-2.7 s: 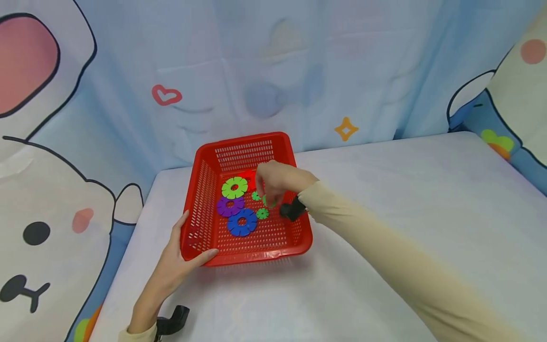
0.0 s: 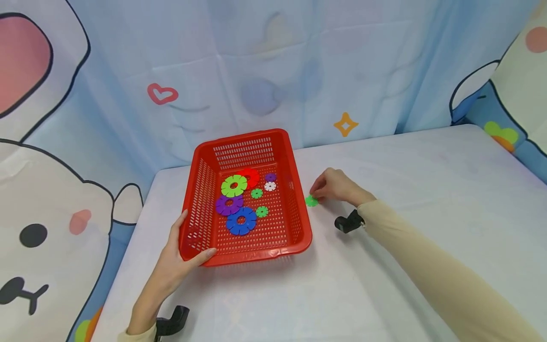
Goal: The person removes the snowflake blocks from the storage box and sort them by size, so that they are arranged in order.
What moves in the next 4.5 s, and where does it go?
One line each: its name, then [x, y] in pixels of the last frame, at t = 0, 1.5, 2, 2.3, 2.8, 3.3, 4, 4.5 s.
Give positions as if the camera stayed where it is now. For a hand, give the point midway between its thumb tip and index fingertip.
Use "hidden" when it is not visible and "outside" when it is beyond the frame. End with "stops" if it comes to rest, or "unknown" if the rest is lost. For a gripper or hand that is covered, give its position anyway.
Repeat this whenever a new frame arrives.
small green snowflake block: [262, 212] [262, 212] [260, 213] [259, 213] [258, 209] [249, 192] [314, 172] [334, 197]
right hand: [327, 193] [268, 207] [273, 210] [276, 212] [274, 210] [264, 193] [326, 169] [345, 191]

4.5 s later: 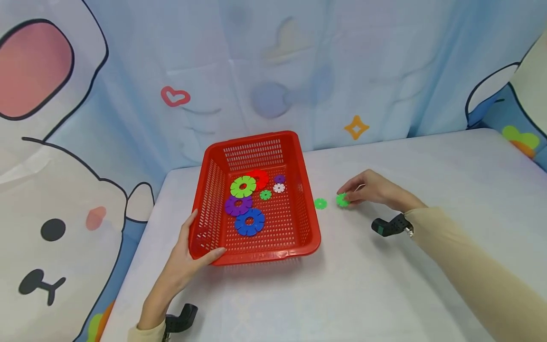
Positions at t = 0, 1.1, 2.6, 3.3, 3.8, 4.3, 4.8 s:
right hand: [355, 195] [344, 195] [348, 186] [276, 180] [275, 193] [276, 195] [276, 200]

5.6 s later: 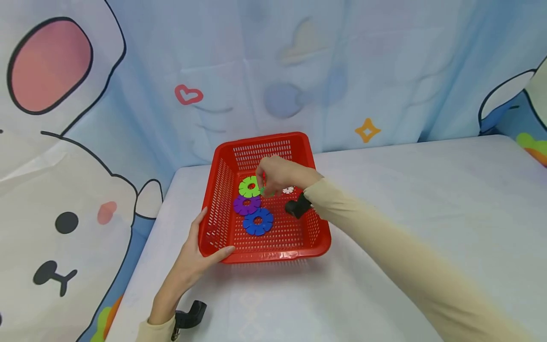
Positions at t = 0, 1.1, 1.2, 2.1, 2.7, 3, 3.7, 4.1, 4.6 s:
small green snowflake block: [261, 190] [365, 203] [364, 204] [355, 203] stops
right hand: [279, 195] [374, 201] [375, 200] [368, 198] [368, 199] [367, 200] [368, 201] [368, 201] [338, 168]

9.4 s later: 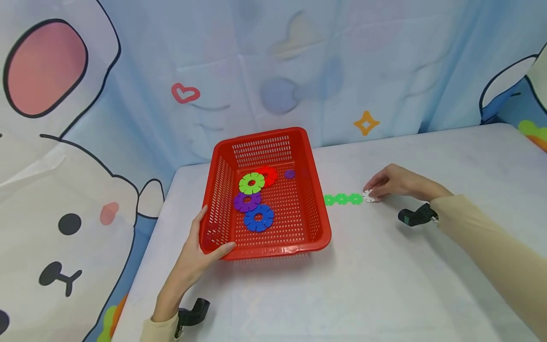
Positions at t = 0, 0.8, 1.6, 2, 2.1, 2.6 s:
right hand: [380, 192] [381, 192] [382, 194] [382, 182] [376, 173] unknown

